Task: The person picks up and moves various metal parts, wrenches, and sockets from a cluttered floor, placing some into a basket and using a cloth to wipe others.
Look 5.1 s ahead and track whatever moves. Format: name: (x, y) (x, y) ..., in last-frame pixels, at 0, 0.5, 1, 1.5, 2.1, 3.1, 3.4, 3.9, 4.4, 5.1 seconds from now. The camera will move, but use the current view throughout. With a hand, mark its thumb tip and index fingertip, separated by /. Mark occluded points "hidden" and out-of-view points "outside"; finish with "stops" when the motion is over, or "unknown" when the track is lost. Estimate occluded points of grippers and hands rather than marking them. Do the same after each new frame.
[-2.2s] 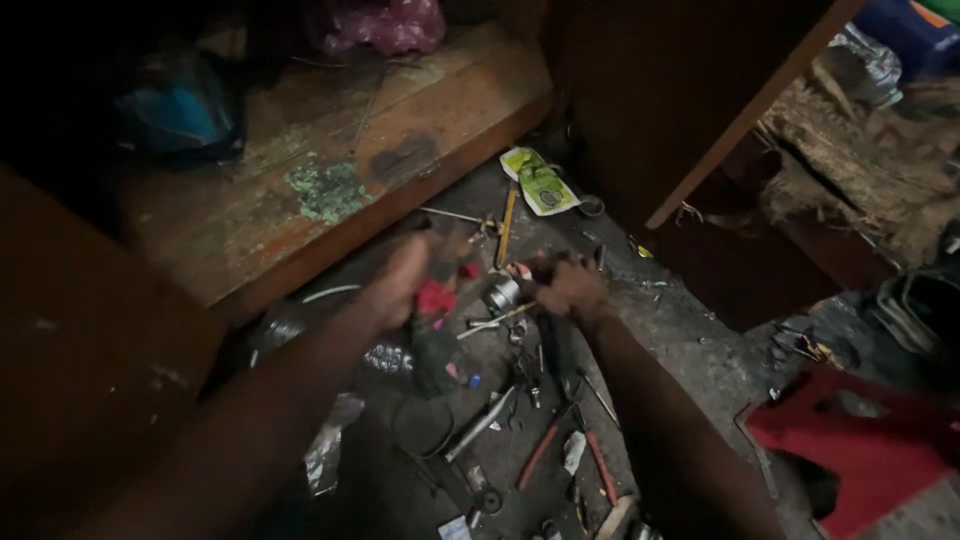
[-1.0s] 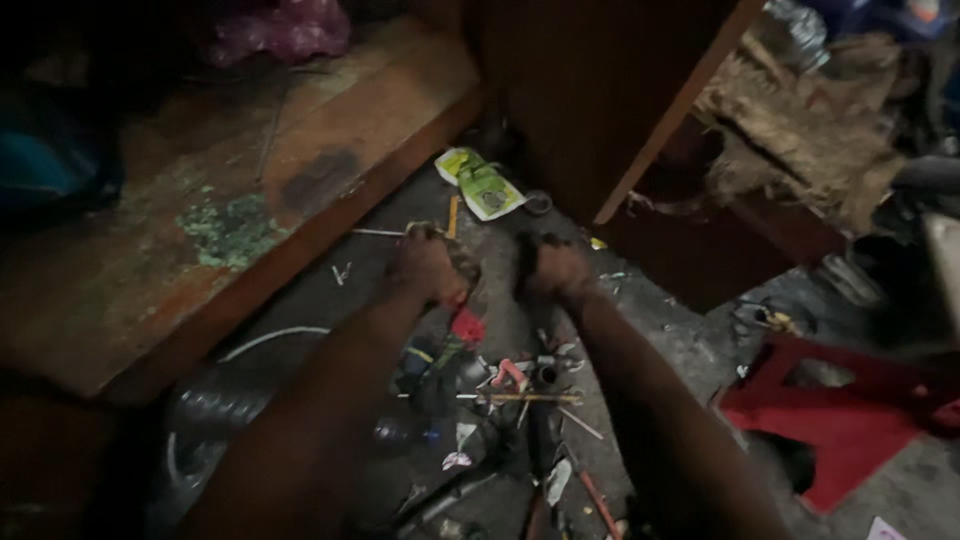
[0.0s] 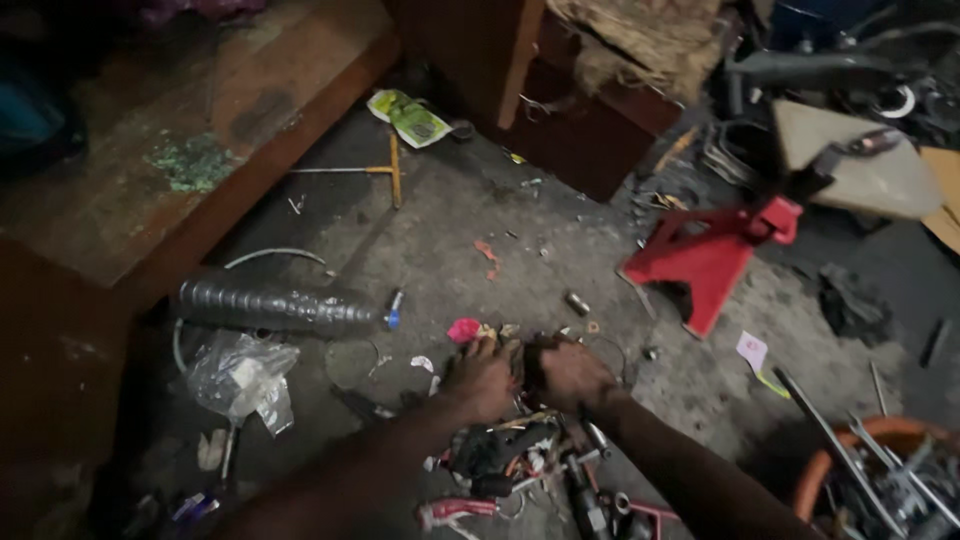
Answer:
dirty multicolored rag: (483, 336) (493, 335) (516, 364) (531, 356) (511, 382) (474, 315) (482, 354) (509, 403) (518, 410) (540, 394)
small chrome socket: hidden hidden hidden hidden hidden hidden hidden (549, 351) (529, 340) (542, 346)
left hand: (512, 387)/(509, 343) (460, 291)/(498, 288) (529, 332)/(528, 327) (539, 322)/(536, 295) (510, 328)/(532, 350) (468, 267)/(490, 263) (463, 314)/(497, 329) (519, 341)/(543, 360) (521, 333)/(557, 363) (523, 350)/(547, 373)
right hand: (534, 394)/(531, 371) (608, 397)/(592, 382) (542, 351)/(533, 348) (607, 331)/(594, 332) (567, 340)/(570, 336) (562, 399)/(571, 390) (554, 376)/(565, 375) (567, 339)/(585, 316) (568, 378)/(561, 381) (584, 358)/(581, 352)

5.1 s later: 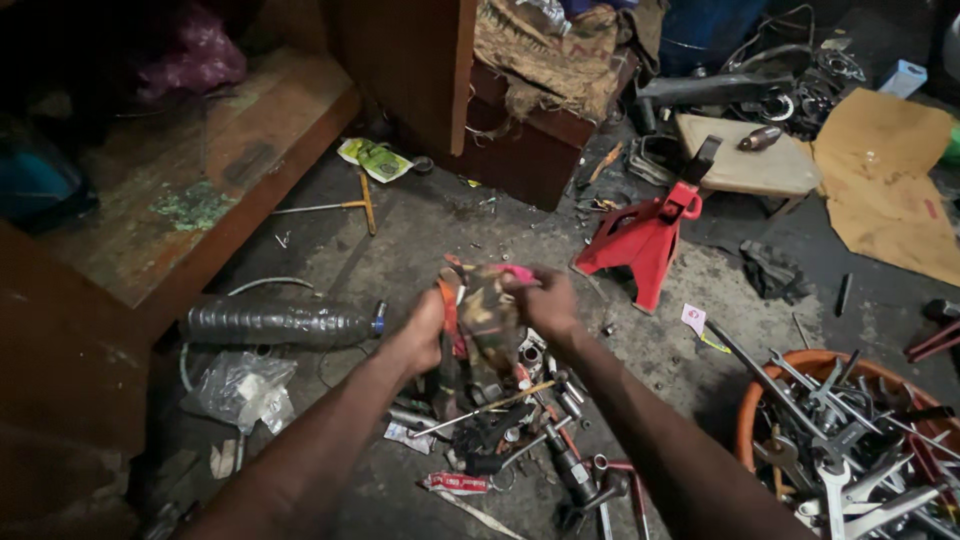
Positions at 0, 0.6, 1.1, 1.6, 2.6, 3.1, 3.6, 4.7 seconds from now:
dirty multicolored rag: (478, 320) (474, 320) (473, 322) (462, 334) (468, 321) (461, 341) (460, 330) (432, 328)
small chrome socket: (475, 283) (485, 285) (473, 298) (475, 289) (487, 304) (484, 306) (491, 312) hidden
left hand: (461, 289)/(482, 302) (469, 299)/(478, 301) (453, 298)/(471, 294) (455, 298)/(468, 296) (461, 297)/(480, 287) (470, 295)/(475, 300) (461, 290)/(481, 292) (428, 278)/(451, 289)
right hand: (507, 282)/(506, 280) (488, 303)/(487, 296) (527, 290)/(519, 293) (481, 311)/(490, 310) (504, 305)/(499, 303) (494, 302)/(491, 300) (484, 316)/(485, 301) (742, 364)/(756, 358)

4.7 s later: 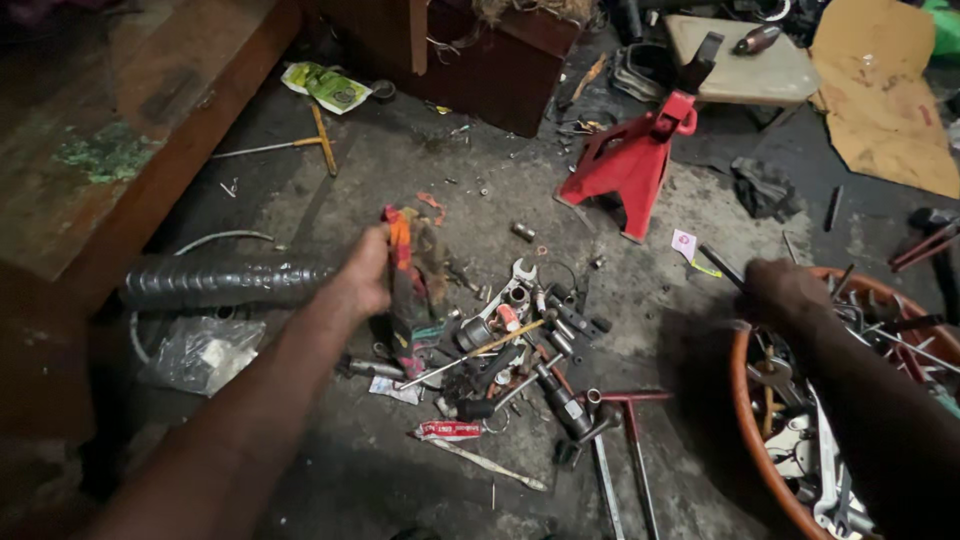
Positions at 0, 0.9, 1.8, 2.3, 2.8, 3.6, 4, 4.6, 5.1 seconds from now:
dirty multicolored rag: (413, 282) (407, 292) (438, 278) (395, 282) (413, 272) (476, 265) (463, 302) (490, 280) (495, 333)
round flanged metal sleeve: hidden hidden hidden (518, 293) (533, 244) hidden hidden (497, 265) (493, 248)
left hand: (404, 227)/(431, 238) (389, 231)/(405, 254) (426, 219)/(453, 233) (372, 223)/(404, 235) (399, 213)/(433, 225) (470, 230)/(484, 233) (469, 237)/(484, 251) (480, 218)/(483, 239) (486, 237)/(509, 245)
right hand: (741, 299)/(755, 291) (648, 338)/(663, 334) (612, 285)/(616, 284) (518, 306)/(519, 297) (553, 245)/(535, 249) (488, 244)/(497, 252) (487, 245)/(488, 254) (506, 252)/(505, 259) (508, 223)/(516, 230)

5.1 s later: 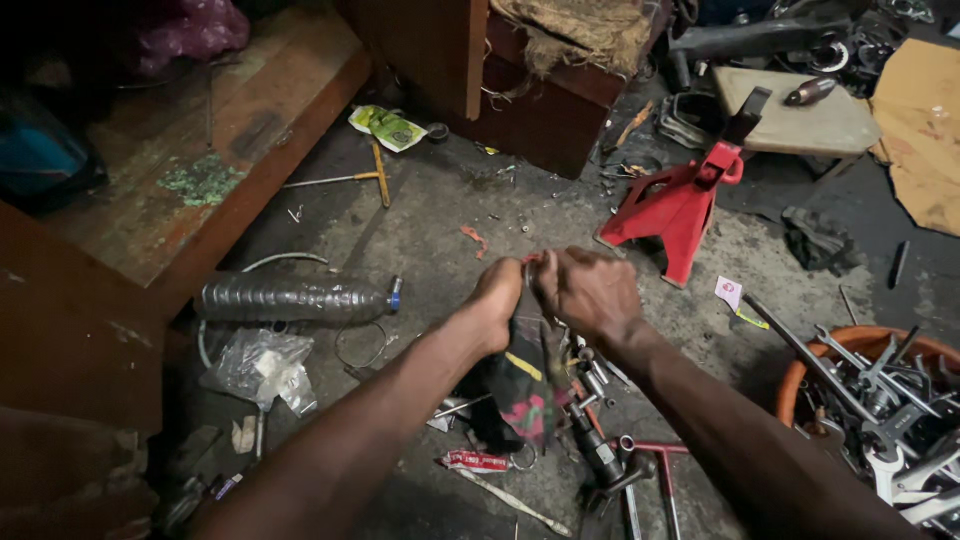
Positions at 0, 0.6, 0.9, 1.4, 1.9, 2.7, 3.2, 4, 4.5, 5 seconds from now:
dirty multicolored rag: (528, 360) (539, 339) (518, 332) (527, 328) (504, 326) (556, 288) (502, 287) (524, 320) (520, 284) (524, 327)
round flanged metal sleeve: (531, 278) (553, 277) (547, 290) (549, 286) (555, 273) (488, 297) hidden hidden hidden hidden
left hand: (524, 267)/(546, 276) (543, 275)/(552, 271) (537, 293)/(539, 277) (536, 289)/(538, 284) (494, 256)/(523, 276) (461, 229)/(520, 266) (486, 228)/(530, 260) (521, 254)/(549, 256) (507, 236)/(539, 239) (510, 240)/(536, 233)
right hand: (546, 255)/(553, 262) (563, 259)/(580, 287) (561, 271)/(571, 292) (563, 258)/(571, 292) (553, 272)/(567, 281) (588, 263)/(580, 245) (513, 321)/(503, 274) (517, 290)/(518, 268) (512, 295)/(519, 266) (519, 262)/(527, 274)

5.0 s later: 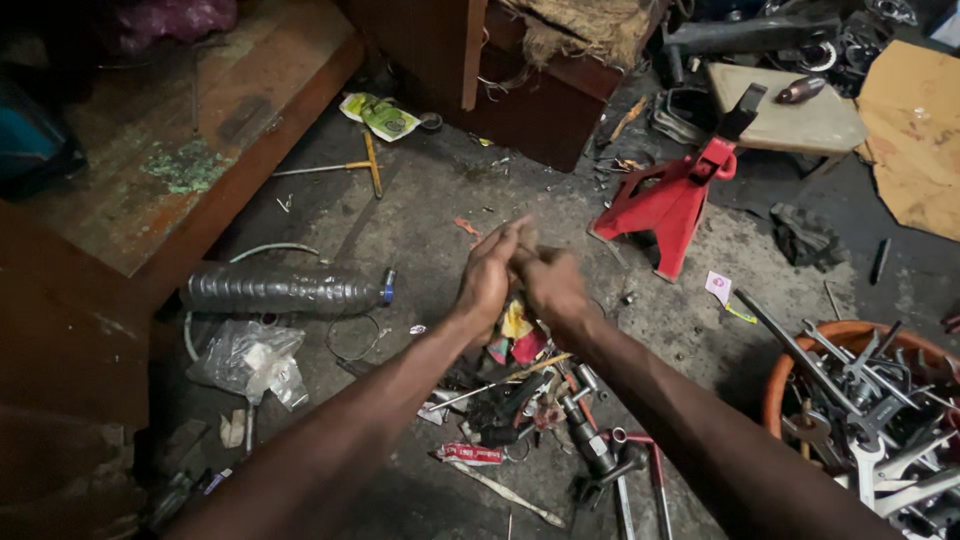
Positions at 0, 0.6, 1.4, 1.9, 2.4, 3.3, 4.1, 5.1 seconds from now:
dirty multicolored rag: (519, 320) (530, 322) (522, 320) (527, 316) (541, 296) (530, 317) (722, 344) (462, 265)
left hand: (505, 232)/(532, 225) (500, 245)/(529, 245) (506, 255)/(520, 278) (502, 246)/(535, 277) (506, 270)/(524, 287) (490, 252)/(525, 274) (498, 235)/(509, 254) (455, 232)/(476, 239)
right hand: (515, 254)/(522, 266) (508, 300)/(498, 268) (543, 333)/(537, 301) (535, 315)/(543, 299) (544, 320)/(541, 280) (500, 312)/(522, 291) (780, 313)/(731, 301) (568, 320)/(569, 315)

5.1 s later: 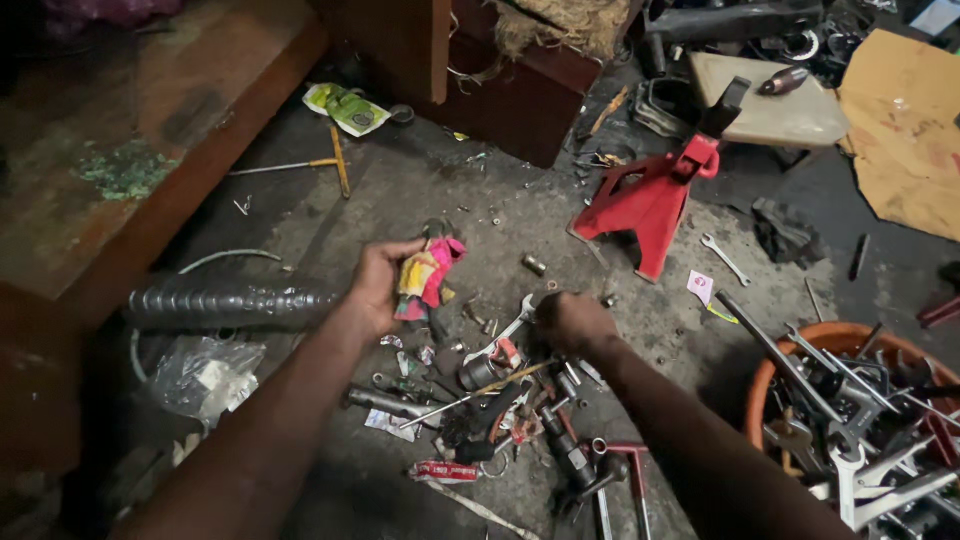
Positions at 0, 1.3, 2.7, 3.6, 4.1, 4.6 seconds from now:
dirty multicolored rag: (427, 276) (471, 309) (474, 308) (478, 283) (467, 294) (475, 313)
left hand: (419, 240)/(443, 248) (414, 267)/(414, 260) (469, 251)/(501, 264) (474, 244)/(498, 251) (440, 248)/(473, 251) (467, 260)/(492, 271)
right hand: (543, 329)/(544, 322) (542, 283)/(532, 287) (530, 203)/(529, 222) (480, 286)/(513, 262) (487, 313)/(486, 281) (518, 319)/(538, 307)

